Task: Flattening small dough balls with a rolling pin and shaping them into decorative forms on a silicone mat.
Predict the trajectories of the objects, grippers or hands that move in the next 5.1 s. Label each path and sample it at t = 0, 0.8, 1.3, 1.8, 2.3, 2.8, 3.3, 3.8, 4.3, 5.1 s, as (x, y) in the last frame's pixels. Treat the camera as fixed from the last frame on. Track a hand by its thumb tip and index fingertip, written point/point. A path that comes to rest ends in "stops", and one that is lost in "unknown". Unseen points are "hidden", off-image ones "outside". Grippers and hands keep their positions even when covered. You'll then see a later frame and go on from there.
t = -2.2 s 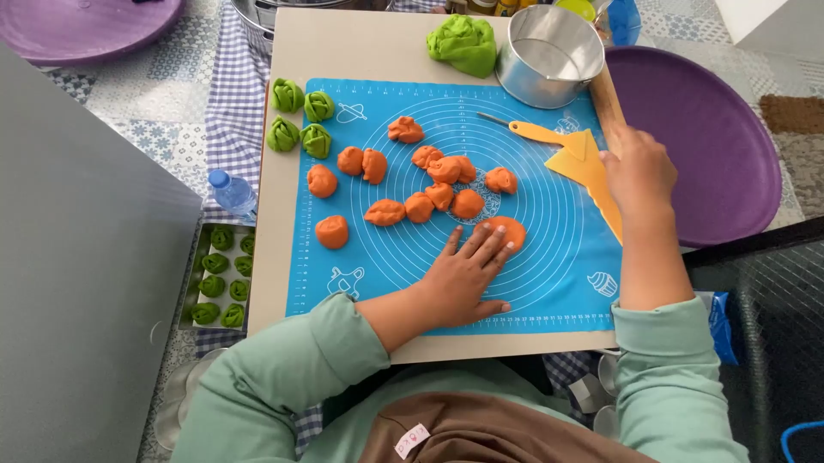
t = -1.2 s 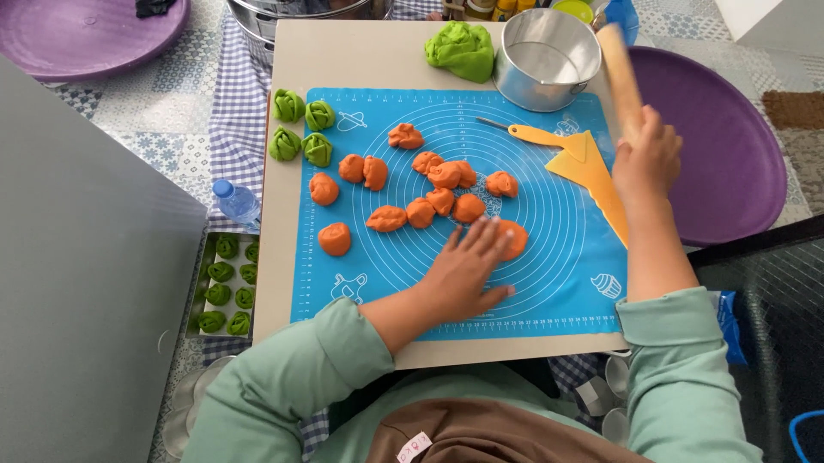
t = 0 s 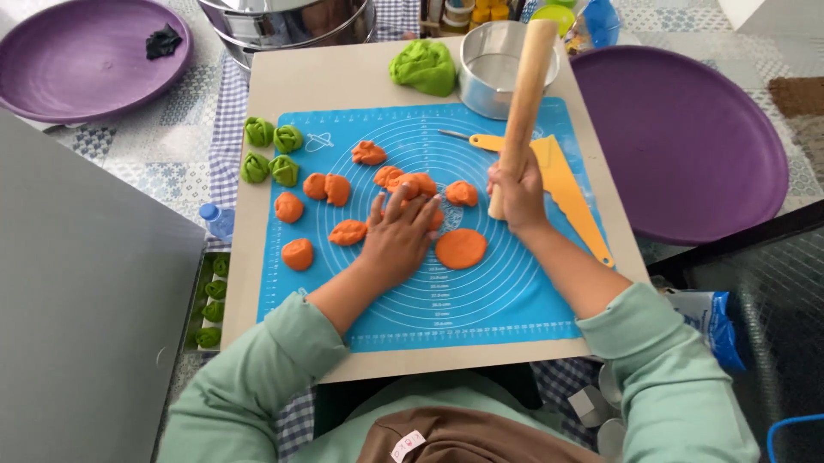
wooden rolling pin: (520, 118) (523, 123) (516, 122) (519, 123) (522, 120) (548, 126) (533, 115) (528, 118) (524, 120) (519, 120)
orange dough ball: (434, 217) (434, 121) (442, 156) stops
orange dough ball: (404, 185) (404, 185) (409, 176) (415, 166) (423, 153) (437, 162) (406, 138) (412, 98) stops
orange dough ball: (424, 184) (424, 184) (424, 184) (424, 184) (426, 175) (483, 164) (489, 155) stops
orange dough ball: (368, 153) (368, 153) (368, 153) (368, 153) (368, 153) (368, 153) (368, 153) (374, 143) (380, 133) (401, 125)
orange dough ball: (388, 176) (388, 176) (388, 176) (388, 176) (388, 176) (388, 176) (388, 176) (388, 176) (388, 176) (389, 146)
left hand: (434, 232)/(438, 198) (437, 125)/(434, 111) (423, 199)/(415, 177) (411, 180)/(427, 165) (449, 156)/(441, 131) (437, 176)/(451, 160) (399, 98)/(404, 135) (376, 160)/(376, 157) (373, 122)/(372, 126) (401, 158)/(384, 132)

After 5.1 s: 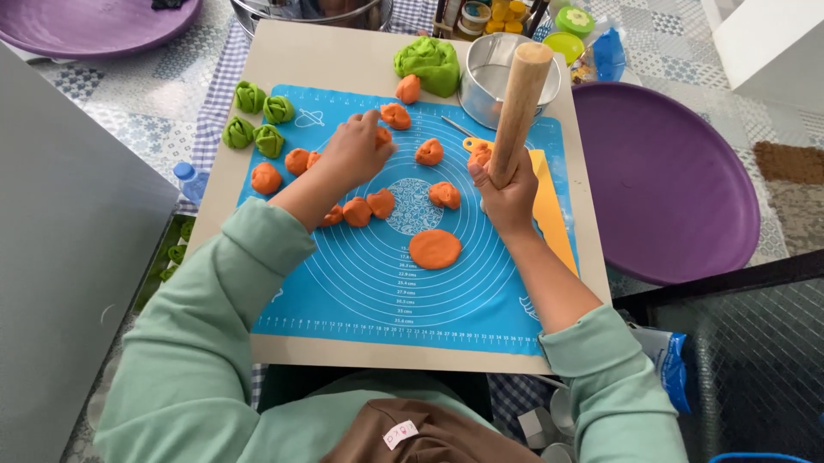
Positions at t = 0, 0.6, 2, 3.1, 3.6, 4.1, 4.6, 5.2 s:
left hand: (392, 150)/(378, 122) (393, 203)/(386, 193) (377, 200)/(384, 197) (352, 233)/(362, 213) (373, 195)/(368, 181) (315, 194)/(324, 168) (322, 171)/(319, 156) (330, 191)/(337, 146)

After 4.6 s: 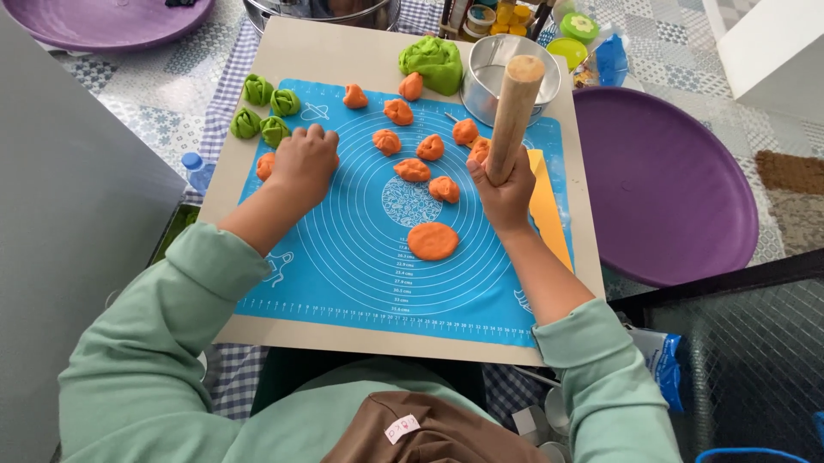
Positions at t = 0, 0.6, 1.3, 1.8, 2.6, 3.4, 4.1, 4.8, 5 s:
wooden rolling pin: (509, 129) (509, 130) (508, 130) (480, 135) (432, 237) (431, 220) (433, 217) (435, 245) (433, 218)
orange dough ball: (266, 207) (266, 207) (298, 189) (358, 115) stops
left hand: (327, 163)/(325, 149) (335, 182)/(343, 138) (309, 197)/(294, 188) (390, 179)/(385, 153) (421, 266)/(401, 202) (433, 217)/(402, 158) (440, 210)/(409, 155) (429, 284)/(409, 210) (444, 219)/(417, 155)
right hand: (472, 156)/(492, 157) (472, 157)/(493, 159) (470, 158)/(490, 153) (459, 167)/(483, 158) (426, 263)/(451, 203) (434, 212)/(470, 167) (444, 203)/(473, 167) (442, 261)/(467, 214) (449, 198)/(473, 165)

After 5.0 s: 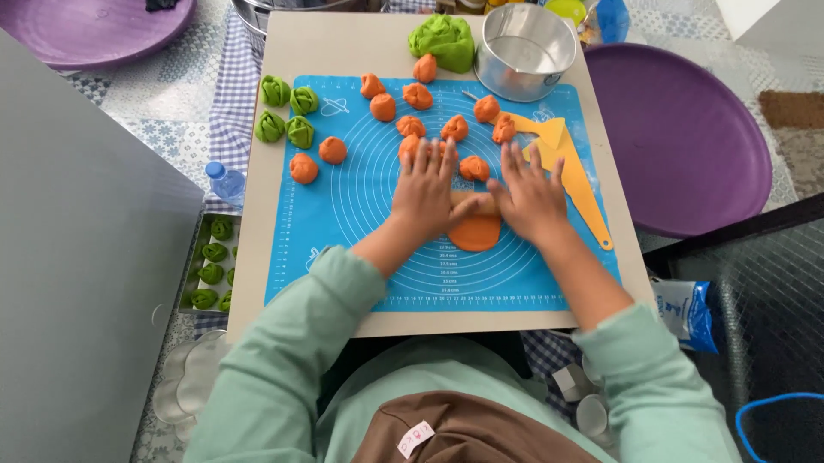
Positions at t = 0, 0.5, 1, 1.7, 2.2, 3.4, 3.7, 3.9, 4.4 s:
wooden rolling pin: (475, 203) (490, 239) (481, 201) (573, 163) (561, 170) stops
flat orange dough disc: (474, 225) (474, 225) (474, 225) (474, 227) (475, 225) (453, 233) (449, 245) (447, 243) (449, 251)
left hand: (486, 203)/(451, 143) (484, 312)/(458, 227) (489, 206)/(457, 133) (473, 229)/(479, 197) (469, 215)/(471, 199) (447, 230)/(453, 230) (456, 235)/(458, 241) (454, 242)/(457, 242) (449, 246)/(455, 246)
right hand: (486, 182)/(503, 146) (492, 275)/(512, 220) (488, 179)/(510, 135) (573, 203)/(593, 170) (550, 179)/(574, 148) (440, 192)/(449, 214) (436, 214)/(442, 223) (448, 201)/(451, 218) (442, 216)/(443, 213)

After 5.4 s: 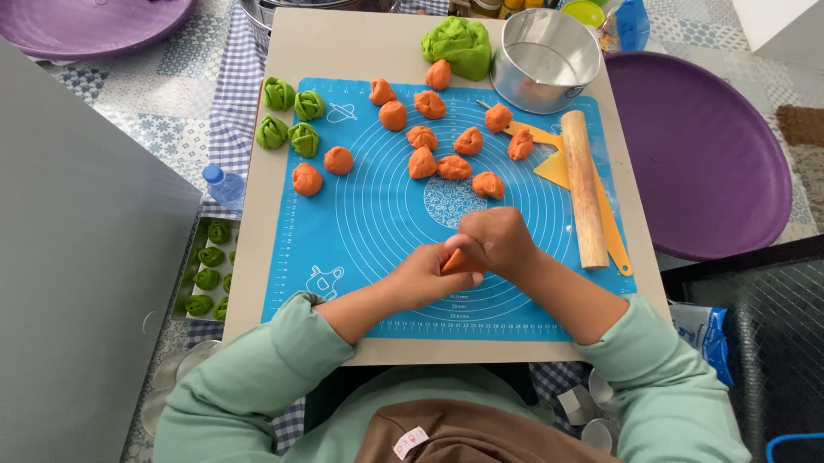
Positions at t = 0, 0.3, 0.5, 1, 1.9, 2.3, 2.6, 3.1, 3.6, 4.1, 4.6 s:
flat orange dough disc: (455, 261) (459, 251) (456, 255) (456, 235) (457, 252) (460, 268) (460, 261) (457, 261) (457, 266) (462, 247) (466, 250)
left hand: (481, 281)/(471, 278) (468, 251)/(468, 266) (469, 252)/(468, 268) (447, 227)/(460, 227) (463, 261)/(457, 215) (462, 273)/(440, 200) (464, 261)/(465, 267) (469, 269)/(460, 271) (472, 279)/(457, 285) (468, 266)/(468, 251) (461, 257)/(466, 233)
right hand: (445, 238)/(474, 246) (475, 247)/(451, 214) (448, 220)/(463, 237) (482, 194)/(458, 212) (454, 225)/(451, 212) (443, 234)/(456, 227) (451, 235)/(481, 245) (453, 246)/(489, 253) (447, 273)/(444, 251) (472, 220)/(484, 240) (465, 212)/(483, 240)

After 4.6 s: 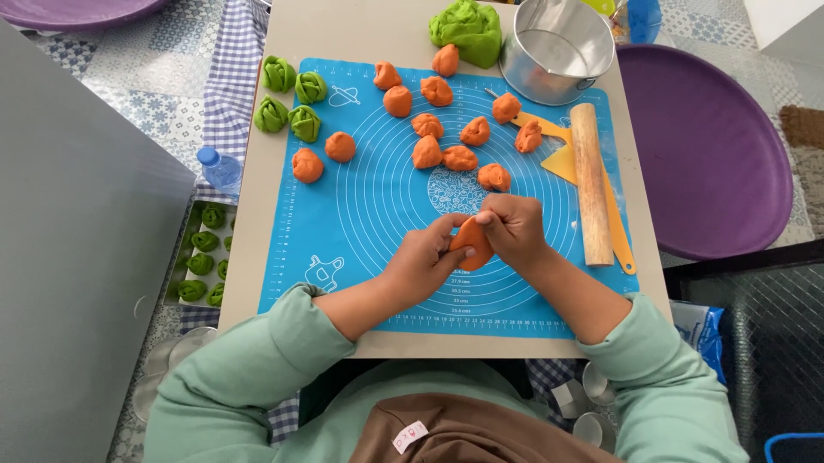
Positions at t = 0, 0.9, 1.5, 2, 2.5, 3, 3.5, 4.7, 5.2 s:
flat orange dough disc: (472, 243) (467, 256) (469, 259) (455, 255) (468, 241) (469, 252) (474, 249) (471, 238) (435, 257)
left hand: (467, 250)/(473, 226) (478, 265)/(471, 258) (473, 255)/(471, 264) (466, 257)/(465, 257) (472, 249)/(463, 265) (473, 250)/(467, 267) (475, 255)/(463, 271) (472, 249)/(451, 259) (447, 235)/(458, 231)
right hand: (474, 205)/(491, 233) (461, 233)/(483, 244) (465, 227)/(493, 242) (447, 245)/(460, 233) (522, 207)/(470, 214) (468, 232)/(474, 231) (470, 232)/(492, 246) (512, 228)/(472, 189) (442, 250)/(458, 256)

